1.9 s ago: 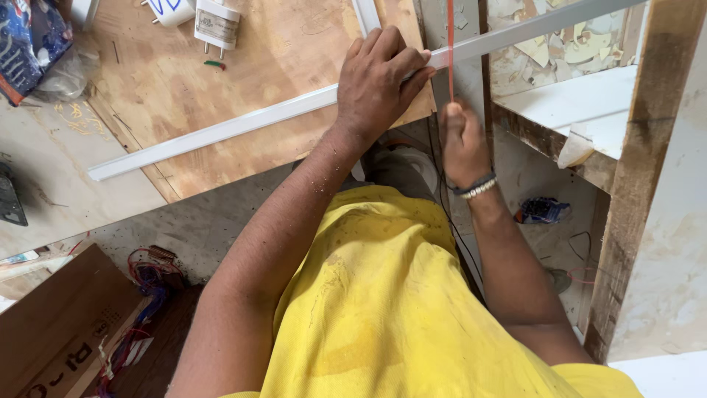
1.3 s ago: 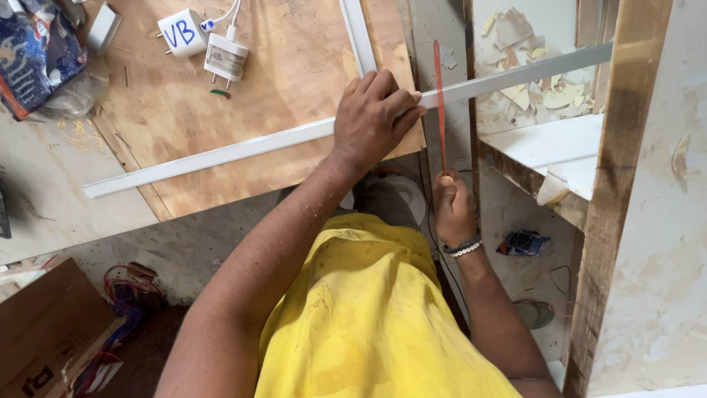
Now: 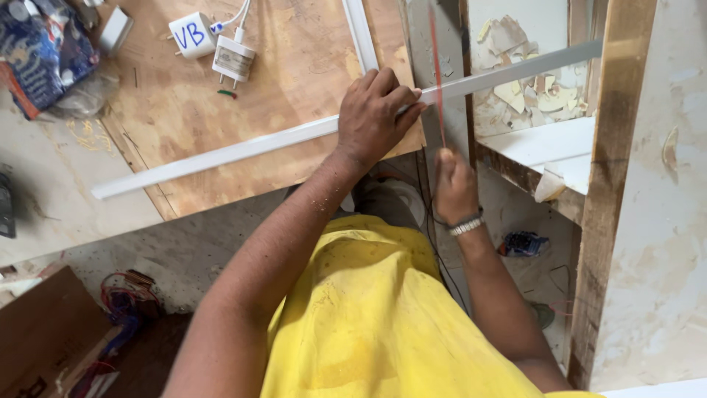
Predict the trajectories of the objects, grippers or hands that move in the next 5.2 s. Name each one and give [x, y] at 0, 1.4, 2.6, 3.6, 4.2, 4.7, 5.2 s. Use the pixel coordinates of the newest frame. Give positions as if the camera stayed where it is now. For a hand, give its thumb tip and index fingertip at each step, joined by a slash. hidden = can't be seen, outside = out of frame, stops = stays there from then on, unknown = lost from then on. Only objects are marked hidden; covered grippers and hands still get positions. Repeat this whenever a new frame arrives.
orange hacksaw blade: [440, 105] [440, 109] [439, 132] [436, 125] [455, 98] [470, 98] [455, 83]
left hand: [425, 106]/[409, 100] [423, 102]/[412, 97] [425, 100]/[410, 97] [428, 96]/[412, 92] [426, 100]/[412, 91] [426, 100]/[415, 86] [432, 95]/[417, 86]
right hand: [447, 153]/[439, 160] [447, 150]/[440, 162] [444, 168]/[437, 175] [447, 171]/[439, 177] [465, 140]/[442, 138] [457, 130]/[458, 111] [454, 115]/[452, 110]

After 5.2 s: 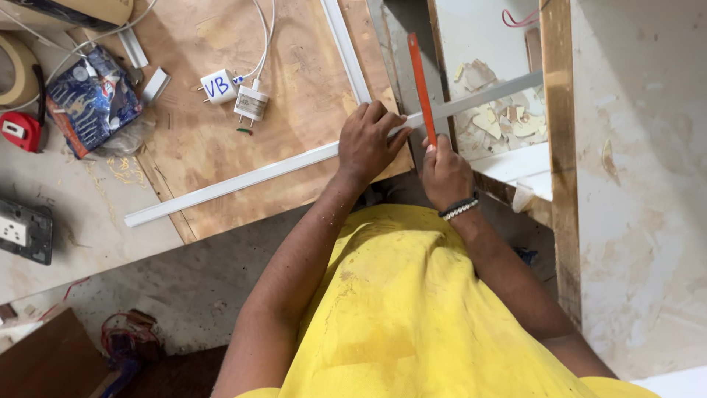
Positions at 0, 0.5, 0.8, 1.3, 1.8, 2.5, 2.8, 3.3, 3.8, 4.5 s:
long silver-white aluminium strip: [342, 147] [338, 151] [340, 149] [342, 147] [338, 149] [336, 154] [337, 151] [337, 147] [322, 145] [340, 115]
orange hacksaw blade: [429, 119] [425, 132] [421, 117] [429, 141] [422, 119] [418, 125] [418, 119] [448, 117] [441, 125] hidden
left hand: [410, 130]/[397, 124] [408, 131]/[396, 125] [407, 129]/[395, 124] [406, 127]/[394, 123] [406, 131]/[393, 126] [402, 134]/[392, 126] [404, 134]/[393, 125] [404, 127]/[395, 117] [388, 137]/[380, 126] [398, 99]/[391, 93]
right hand: [430, 145]/[429, 142] [427, 156]/[429, 153] [422, 147]/[425, 142] [429, 169]/[434, 160] [425, 146]/[429, 145] [424, 159]/[431, 152] [425, 148]/[427, 146] [445, 145]/[435, 142] [428, 145]/[426, 140] [356, 98]/[360, 96]

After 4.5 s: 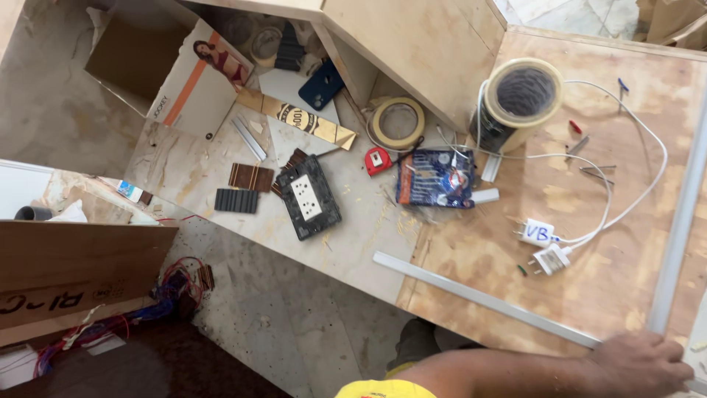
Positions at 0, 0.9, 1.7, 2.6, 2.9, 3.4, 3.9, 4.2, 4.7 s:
long silver-white aluminium strip: [591, 344] [568, 346] [548, 349] [565, 360] [573, 357] [565, 353] [558, 347] [563, 358] [564, 356]
left hand: [684, 391]/[675, 378] [649, 395]/[641, 381] [613, 387]/[612, 370] [632, 396]/[642, 378] [631, 383]/[643, 376] [616, 381]/[624, 376] [615, 390]/[619, 373] outside/[626, 389] outside/[628, 387]
right hand: [606, 340]/[609, 341] [632, 351]/[630, 347] outside outside outside outside outside outside outside

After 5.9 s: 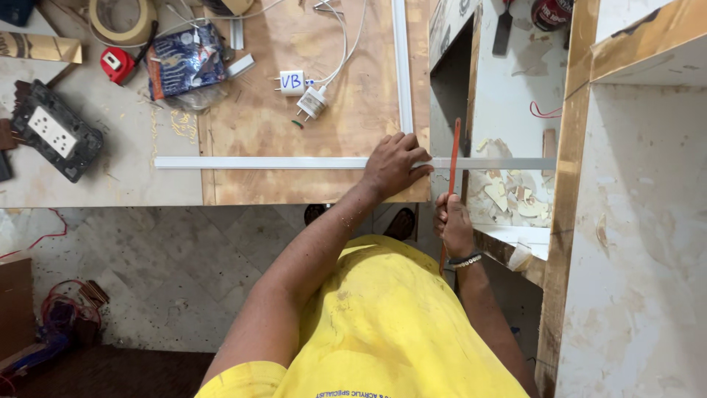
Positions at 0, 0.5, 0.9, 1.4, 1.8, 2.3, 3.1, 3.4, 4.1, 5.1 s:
right hand: [457, 194]/[439, 204] [448, 193]/[438, 213] [444, 194]/[435, 211] [446, 196]/[439, 210] [449, 204]/[439, 221] [452, 210]/[443, 230] [451, 209]/[443, 228] [449, 211]/[443, 228] [451, 209]/[436, 221] [448, 196]/[437, 215]

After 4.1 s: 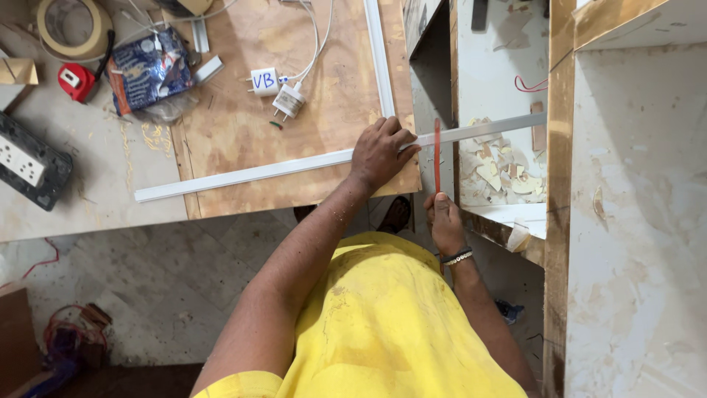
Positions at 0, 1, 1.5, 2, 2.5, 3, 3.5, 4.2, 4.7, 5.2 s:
orange hacksaw blade: [437, 184] [433, 168] [433, 164] [433, 176] [434, 173] [431, 148] [430, 152] [428, 143] [431, 154] [432, 173]
right hand: [441, 194]/[427, 207] [437, 181]/[428, 202] [437, 179]/[432, 199] [437, 184]/[431, 203] [437, 187]/[432, 204] [434, 168]/[429, 179] [434, 168]/[429, 182] [434, 162]/[429, 178] [434, 171]/[431, 188] [434, 182]/[429, 192]

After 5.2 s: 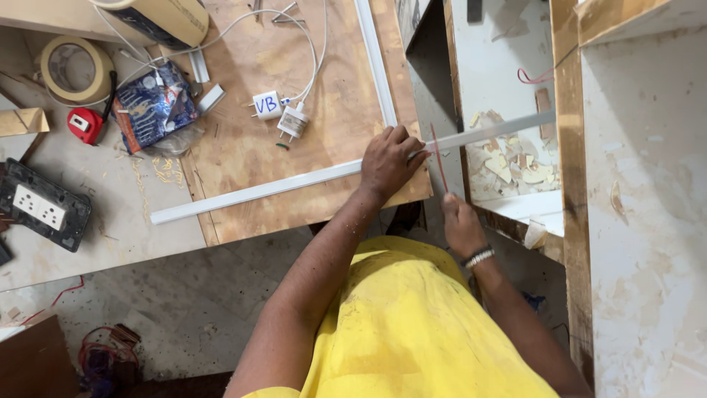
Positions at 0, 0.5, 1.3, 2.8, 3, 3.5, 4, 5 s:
orange hacksaw blade: [445, 184] [446, 171] [447, 170] [440, 153] [439, 151] [443, 171] [438, 150] [443, 173]
right hand: [449, 193]/[445, 202] [449, 181]/[446, 192] [452, 178]/[449, 201] [445, 164]/[440, 180] [445, 167]/[439, 175] [448, 177]/[445, 187] [444, 165]/[444, 187] [447, 184]/[447, 201]

